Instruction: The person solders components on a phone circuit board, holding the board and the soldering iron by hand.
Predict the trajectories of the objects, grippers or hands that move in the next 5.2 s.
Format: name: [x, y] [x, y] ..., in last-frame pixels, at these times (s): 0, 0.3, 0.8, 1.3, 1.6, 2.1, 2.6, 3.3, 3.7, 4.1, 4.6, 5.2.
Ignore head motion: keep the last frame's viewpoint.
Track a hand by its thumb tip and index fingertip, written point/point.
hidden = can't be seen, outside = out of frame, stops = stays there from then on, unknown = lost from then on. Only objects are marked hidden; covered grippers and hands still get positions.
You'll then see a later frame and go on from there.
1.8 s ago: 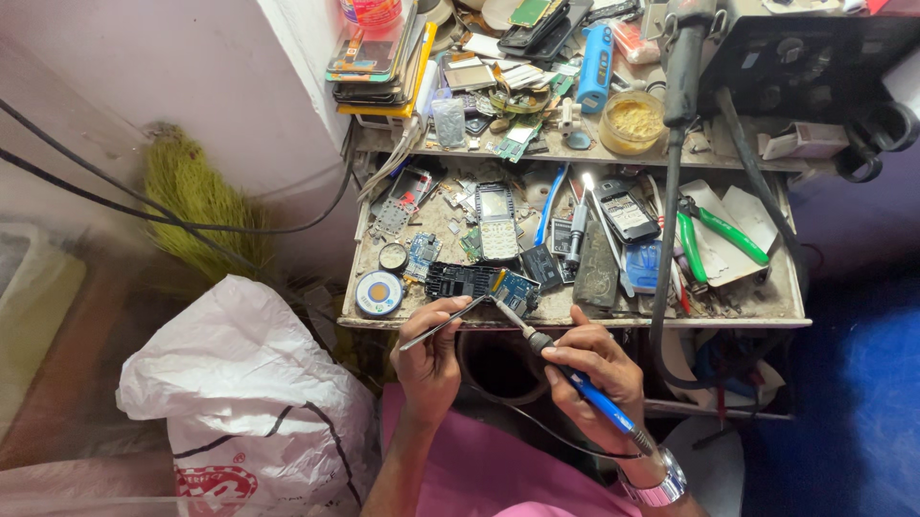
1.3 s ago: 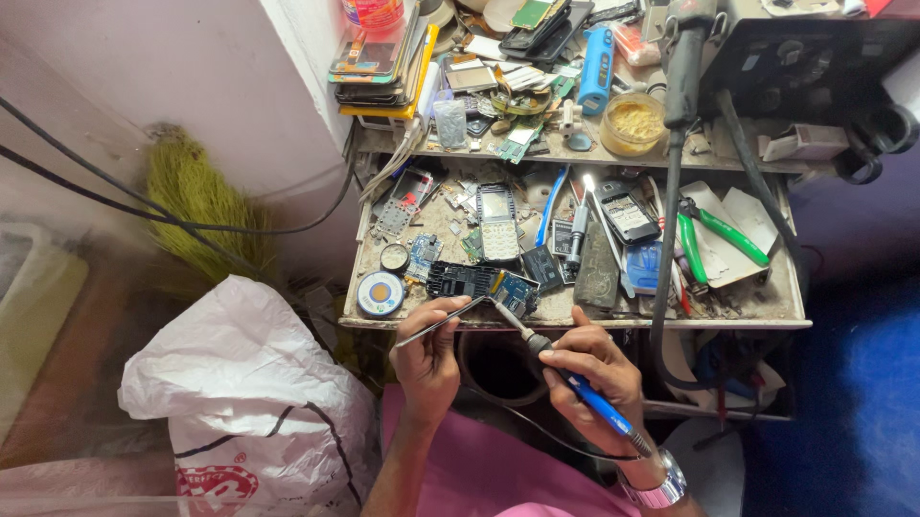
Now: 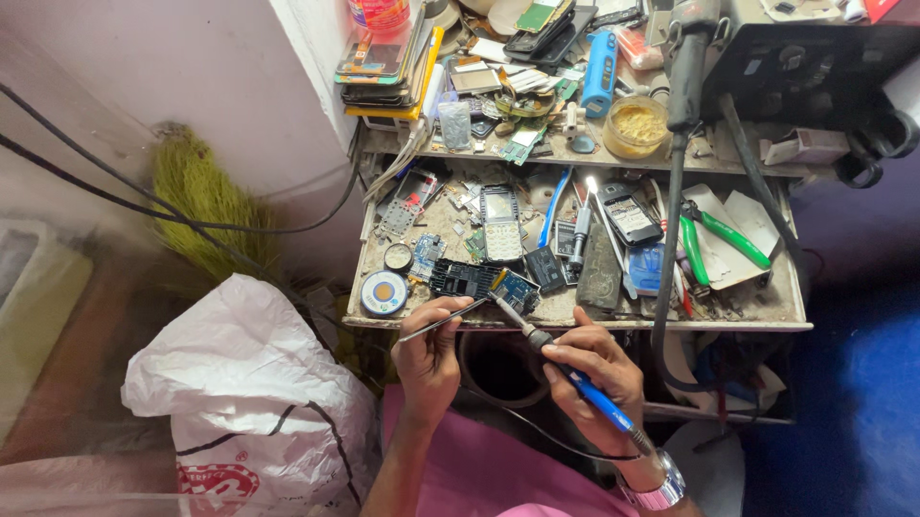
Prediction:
blue-handled soldering iron: [575, 379] [574, 379] [575, 380] [618, 377] [643, 416] [640, 405] [609, 360] stops
metal tweezers: hidden [442, 319] [436, 318] [427, 319] [401, 326] [426, 313] [466, 271] [465, 284] [339, 272] stops
right hand: [547, 365]/[547, 348] [547, 365]/[544, 349] [546, 366]/[542, 348] [589, 369]/[591, 350] [617, 395]/[625, 382] [614, 391]/[625, 371] [587, 352]/[591, 327] [577, 349]/[580, 324] stops

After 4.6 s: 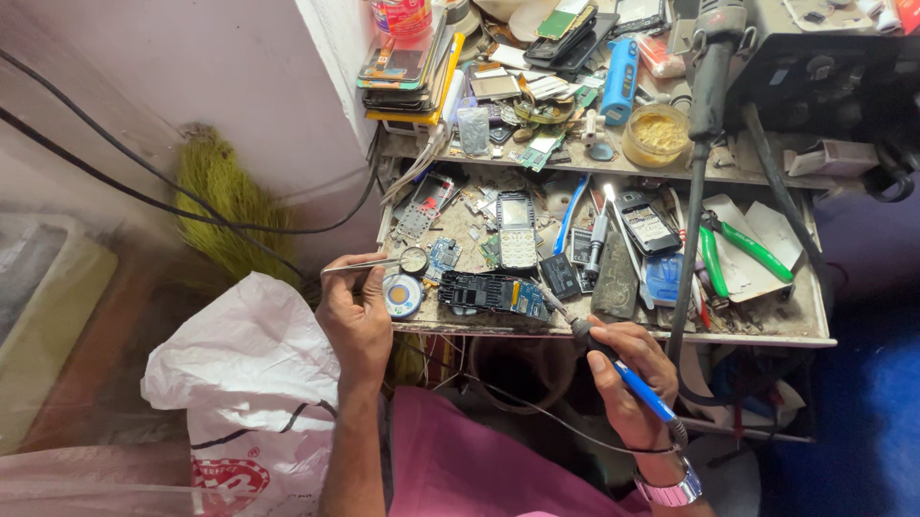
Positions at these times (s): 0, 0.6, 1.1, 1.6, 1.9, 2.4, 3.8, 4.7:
metal tweezers: [362, 264] [359, 269] [474, 286] stops
left hand: [380, 266]/[368, 259] [378, 267]/[366, 262] [487, 289]/[478, 280] stops

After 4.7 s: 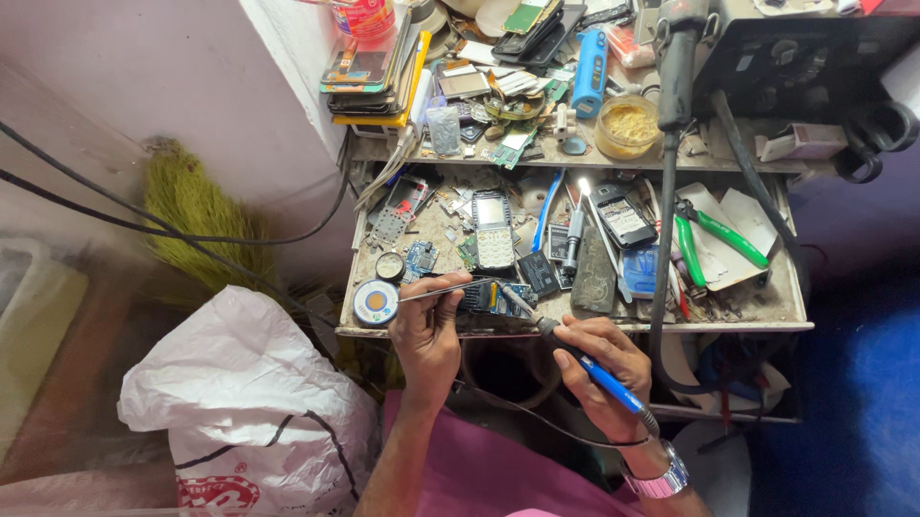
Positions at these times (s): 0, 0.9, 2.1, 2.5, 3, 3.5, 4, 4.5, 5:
right hand: [558, 354]/[560, 332] [554, 352]/[553, 327] [557, 350]/[556, 325] [555, 350]/[555, 325] [552, 350]/[551, 325] [546, 348]/[546, 325] stops

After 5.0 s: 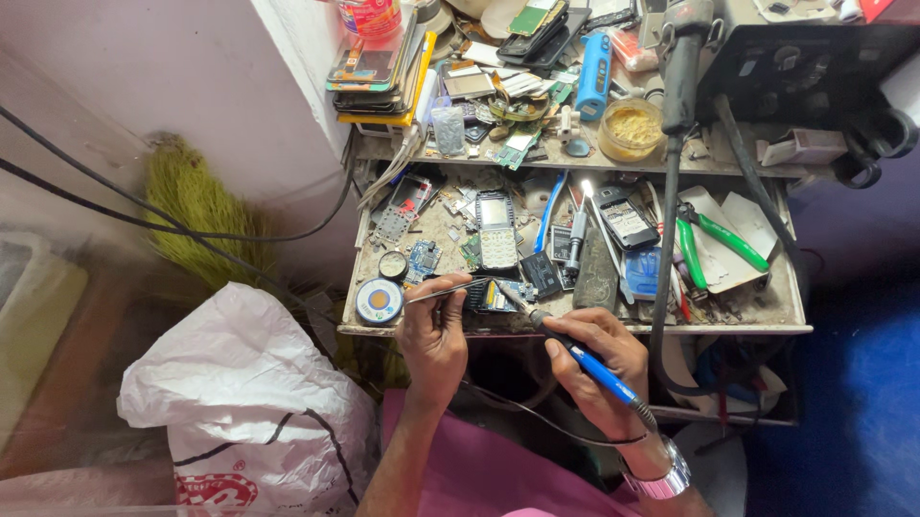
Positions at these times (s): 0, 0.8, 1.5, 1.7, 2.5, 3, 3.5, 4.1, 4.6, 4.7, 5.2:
blue-handled soldering iron: [578, 353] [578, 351] [597, 343] [614, 337] [560, 302] [669, 288] [672, 285] [660, 291] [559, 298] [543, 298] [521, 304]
metal tweezers: [448, 292] [445, 290] [437, 288] [435, 289] [447, 281] [447, 233] [454, 259] [450, 208] [471, 298] [469, 302] [451, 296]
blue circuit board with white display: [506, 297] [506, 297] [506, 297] [506, 297] [530, 292] [617, 282] [622, 286] [609, 284] [515, 295] [501, 298] [486, 300]
black phone inner frame: [476, 296] [476, 296] [476, 296] [476, 296] [472, 296] [487, 245] stops
black phone back cover: hidden hidden hidden hidden [481, 315] [481, 315] [492, 291] [480, 220] stops
left hand: [462, 292]/[450, 283] [459, 290]/[447, 283] [450, 290]/[441, 282] [448, 293]/[434, 281] [447, 315]/[441, 278] [470, 273]/[437, 229] [479, 300]/[445, 249] [467, 251]/[433, 200] [505, 341]/[491, 259] [497, 346]/[485, 270] [459, 320]/[450, 285]
right hand: [552, 345]/[550, 320] [552, 344]/[549, 320] [570, 335]/[566, 313] [594, 335]/[594, 311] [530, 317]/[542, 277] [607, 314]/[652, 270] [610, 322]/[655, 278] [603, 318]/[642, 276] [521, 326]/[541, 281] [510, 328]/[525, 283] [504, 321]/[506, 287]

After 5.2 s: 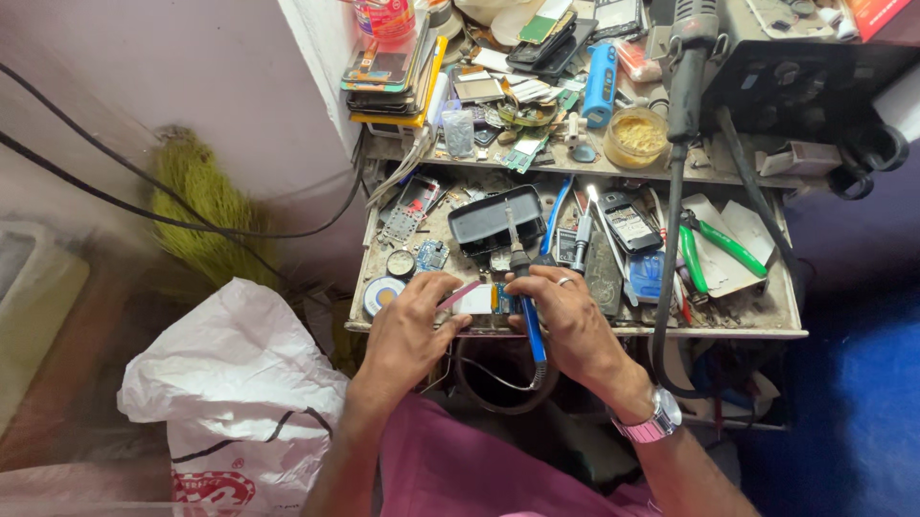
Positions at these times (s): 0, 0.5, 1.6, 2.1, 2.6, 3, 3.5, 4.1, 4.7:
blue-handled soldering iron: [528, 303] [565, 328] [553, 336] stops
metal tweezers: [459, 294] [431, 312] [445, 310] [446, 319] [484, 297] [490, 296] [432, 280] [430, 302] [441, 303]
left hand: [466, 318]/[458, 284] [436, 296]/[456, 289] [453, 307]/[452, 297] [454, 314]/[456, 306] [491, 301]/[485, 288] [492, 303]/[487, 294] [436, 273]/[457, 265] [439, 297]/[431, 292] [455, 300]/[448, 294]
right hand: [510, 320]/[514, 286] [536, 327]/[549, 310] [522, 330]/[527, 325] stops

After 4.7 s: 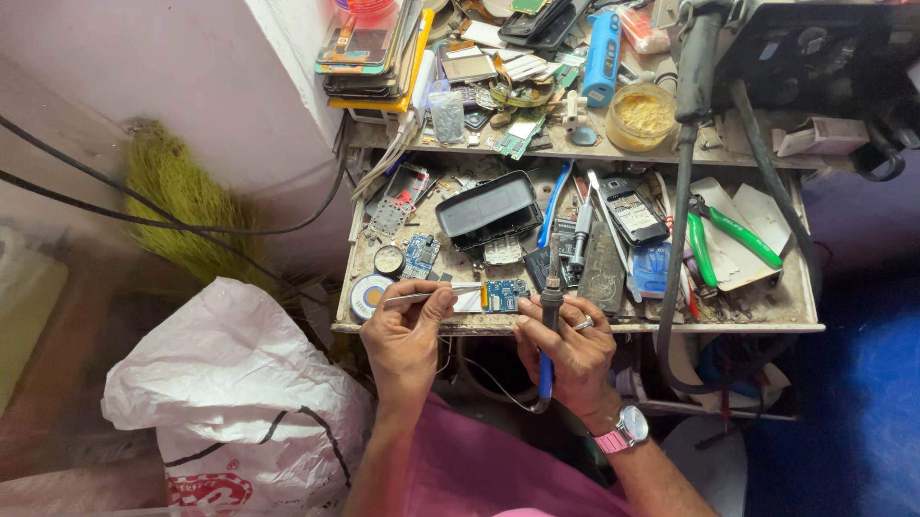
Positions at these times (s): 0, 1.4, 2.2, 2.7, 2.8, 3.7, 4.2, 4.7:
blue-handled soldering iron: [549, 329] [550, 326] [547, 325] [549, 324] [548, 324] [549, 322] [552, 319] [538, 303]
metal tweezers: [431, 294] [482, 279] [483, 276] [481, 294] [477, 296] [443, 317] [423, 329] [440, 340]
left hand: [446, 291]/[440, 285] [484, 284]/[480, 275] [485, 288]/[475, 280] [481, 301]/[473, 294] [480, 303]/[472, 295] [453, 329]/[449, 325] [426, 327]/[422, 311] [451, 323]/[440, 299]
right hand: [518, 324]/[522, 316] [522, 324]/[524, 315] [521, 323]/[523, 315] [521, 323]/[523, 314] [521, 324]/[523, 314] [521, 321]/[523, 311] [522, 319]/[528, 309] [510, 319]/[514, 293]

